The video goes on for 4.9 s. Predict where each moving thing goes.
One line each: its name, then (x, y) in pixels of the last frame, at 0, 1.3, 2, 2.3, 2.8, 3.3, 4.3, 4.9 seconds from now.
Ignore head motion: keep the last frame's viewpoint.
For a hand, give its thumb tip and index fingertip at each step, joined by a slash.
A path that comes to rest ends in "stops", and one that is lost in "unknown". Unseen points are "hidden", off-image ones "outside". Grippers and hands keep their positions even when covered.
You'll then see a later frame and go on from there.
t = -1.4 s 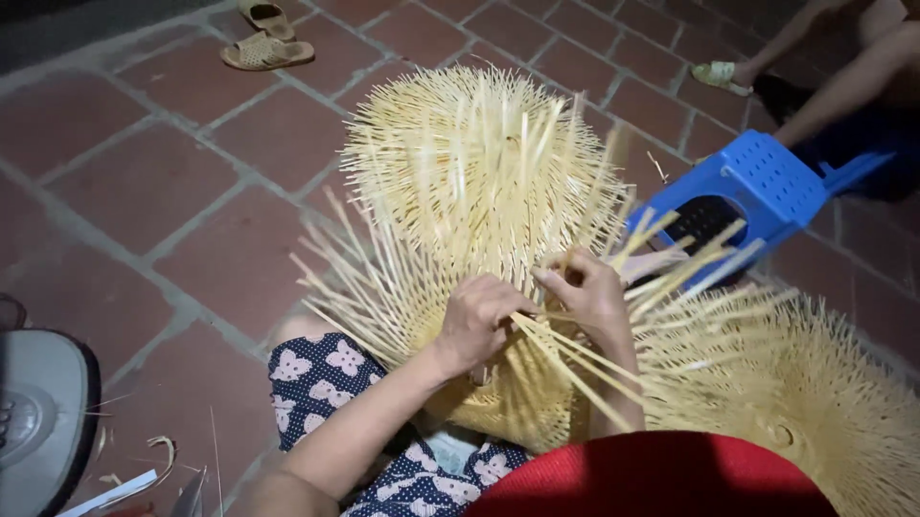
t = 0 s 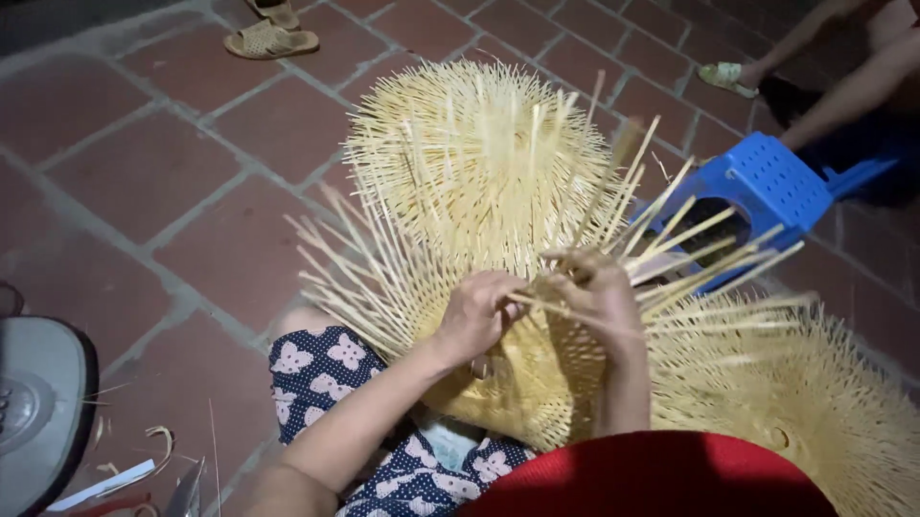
unfinished woven bamboo basket with long loose strips: (517, 352) (514, 353) (516, 354) (517, 352) (513, 345) (529, 283) (535, 256) (510, 335)
left hand: (533, 299)/(527, 296) (529, 297)/(528, 300) (520, 302)/(524, 295) (523, 297)/(521, 290) (516, 298)/(506, 293) (495, 226)/(480, 232) (543, 179)/(536, 187) (513, 300)/(507, 289)
right hand: (554, 276)/(551, 269) (534, 258)/(548, 243) (545, 247)/(559, 234) (521, 262)/(525, 243) (562, 290)/(554, 273) (608, 221)/(598, 214) (665, 192)/(685, 177) (574, 260)/(597, 239)

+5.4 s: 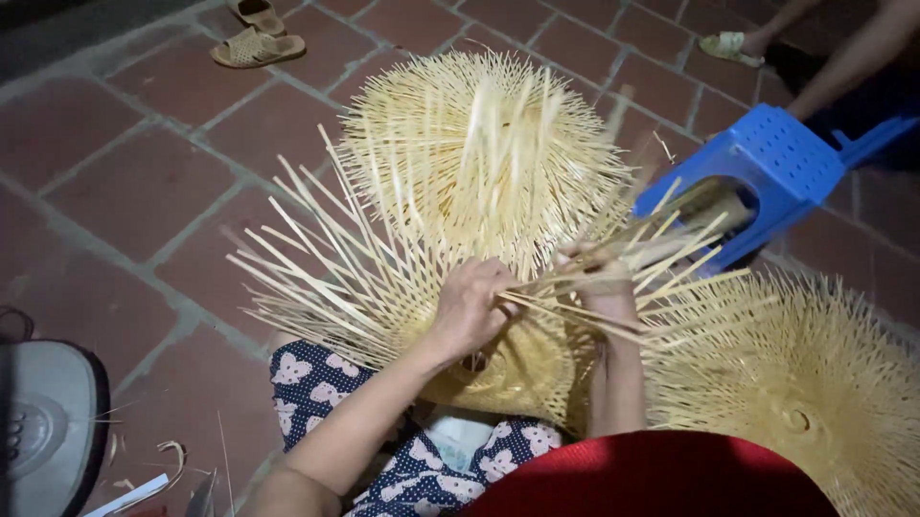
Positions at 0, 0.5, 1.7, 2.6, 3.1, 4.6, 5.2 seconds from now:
left hand: (530, 307)/(523, 291) (529, 299)/(514, 277) (519, 287)/(501, 294) (520, 308)/(520, 301) (515, 297)/(500, 293) (502, 290)/(503, 288) (503, 287)/(493, 287)
right hand: (555, 266)/(551, 252) (554, 281)/(551, 277) (573, 305)/(570, 286) (522, 263)/(549, 268) (544, 267)/(542, 245) (534, 254)/(538, 247) (543, 281)/(549, 276)

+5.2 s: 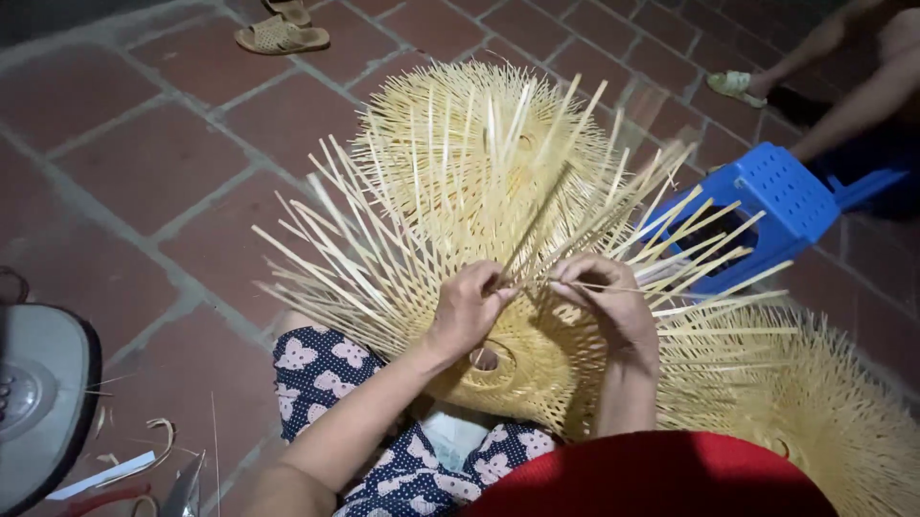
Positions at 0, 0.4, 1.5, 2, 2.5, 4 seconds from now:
unfinished woven bamboo basket with long loose strips: (517, 336) (511, 325) (423, 289) (427, 294) (431, 278) (525, 331)
left hand: (515, 288)/(504, 286) (503, 271)/(483, 235) (528, 284)/(516, 280) (528, 266)/(523, 275) (518, 274)/(513, 271) (522, 288)/(513, 291)
right hand: (560, 284)/(566, 280) (553, 255)/(559, 243) unknown

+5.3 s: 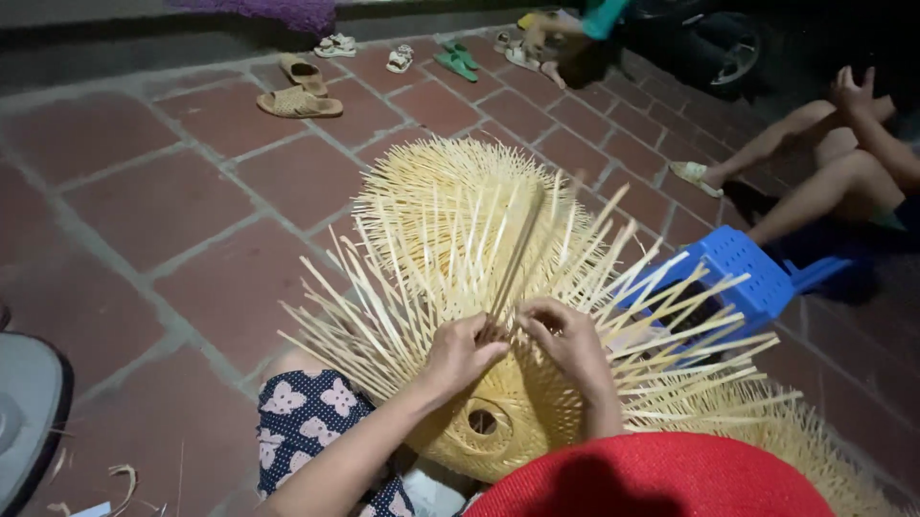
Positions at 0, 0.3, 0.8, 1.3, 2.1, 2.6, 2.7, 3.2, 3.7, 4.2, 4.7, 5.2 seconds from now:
unfinished woven bamboo basket with long loose strips: (510, 386) (510, 367) (503, 371) (547, 273) (517, 372) (515, 377) (512, 376) (490, 384) (510, 375) (504, 395) (508, 399) (508, 389)
left hand: (504, 344)/(497, 340) (491, 321)/(480, 297) (491, 308)/(476, 297) (518, 218)/(516, 206) (520, 319)/(507, 285) (518, 330)/(520, 302) (516, 328)/(527, 309) (516, 338)/(525, 339) (514, 337)/(525, 341) (520, 330)/(526, 331) (527, 349)/(535, 352) (523, 337)/(521, 337)
right hand: (522, 326)/(516, 317) (535, 308)/(536, 296) (532, 305)/(534, 303) (623, 220)/(603, 224) (575, 313)/(562, 308) (560, 304)/(579, 278) (562, 303)/(579, 287) (562, 329)/(567, 308) (543, 331)/(550, 314) (565, 338)/(567, 333) (545, 314)/(552, 306) (549, 325)/(551, 316)

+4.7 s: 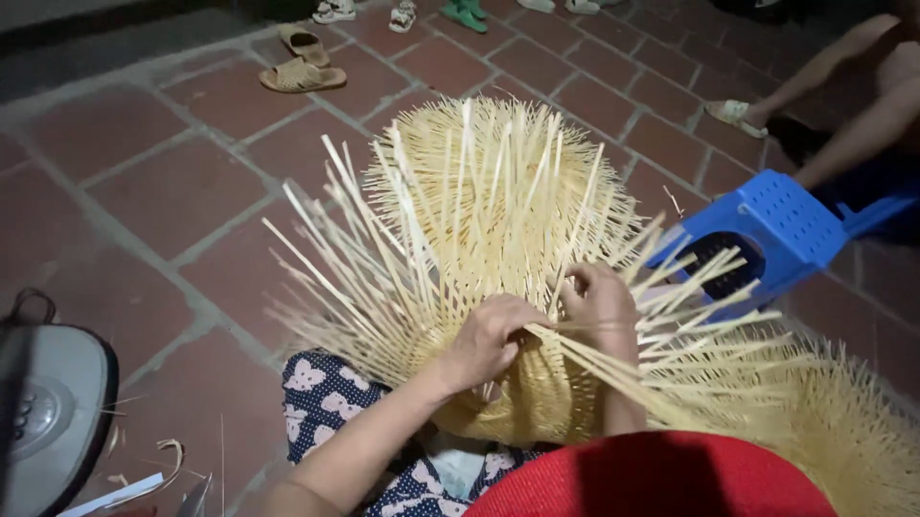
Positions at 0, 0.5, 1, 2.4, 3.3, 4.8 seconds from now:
left hand: (539, 324)/(548, 326) (535, 312)/(533, 312) (551, 338)/(544, 332) (535, 314)/(537, 314) (521, 295)/(507, 268) (526, 312)/(515, 311)
right hand: (559, 286)/(567, 277) (562, 298)/(564, 288) (562, 272)/(570, 272) (558, 272)/(559, 264) (558, 268)/(577, 241) (567, 279)/(566, 256)

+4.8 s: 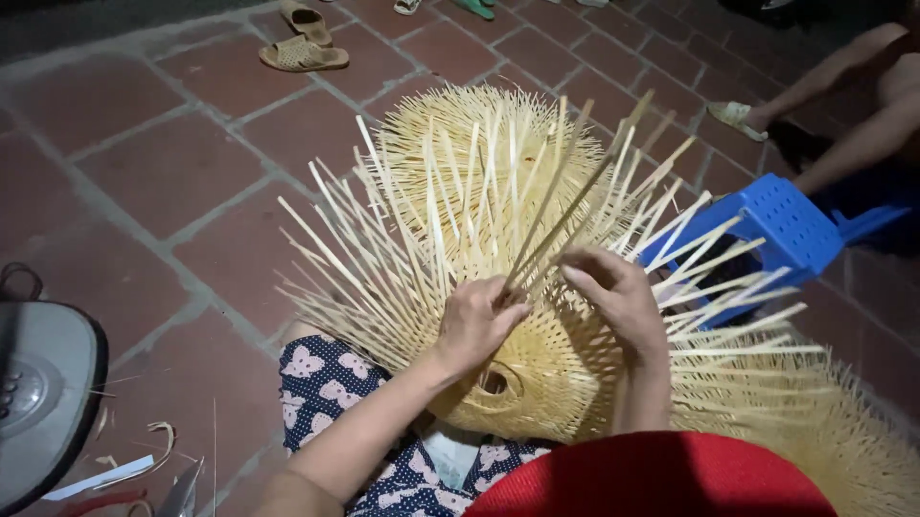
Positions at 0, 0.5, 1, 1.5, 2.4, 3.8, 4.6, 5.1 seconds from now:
unfinished woven bamboo basket with long loose strips: (528, 352) (528, 352) (522, 349) (524, 352) (523, 348) (510, 341) (512, 361) (517, 365)
left hand: (527, 306)/(517, 304) (530, 300)/(526, 302) (521, 303)/(513, 296) (519, 305)/(521, 305) (517, 303)/(508, 293) (528, 302)/(508, 285) (515, 313)/(520, 312) (536, 318)/(536, 320)
right hand: (571, 274)/(570, 250) (535, 269)/(542, 257) (556, 276)/(553, 255) (534, 266)/(546, 256) (549, 278)/(544, 266) (572, 279)/(576, 271) (564, 289)/(574, 269) (552, 287)/(560, 278)

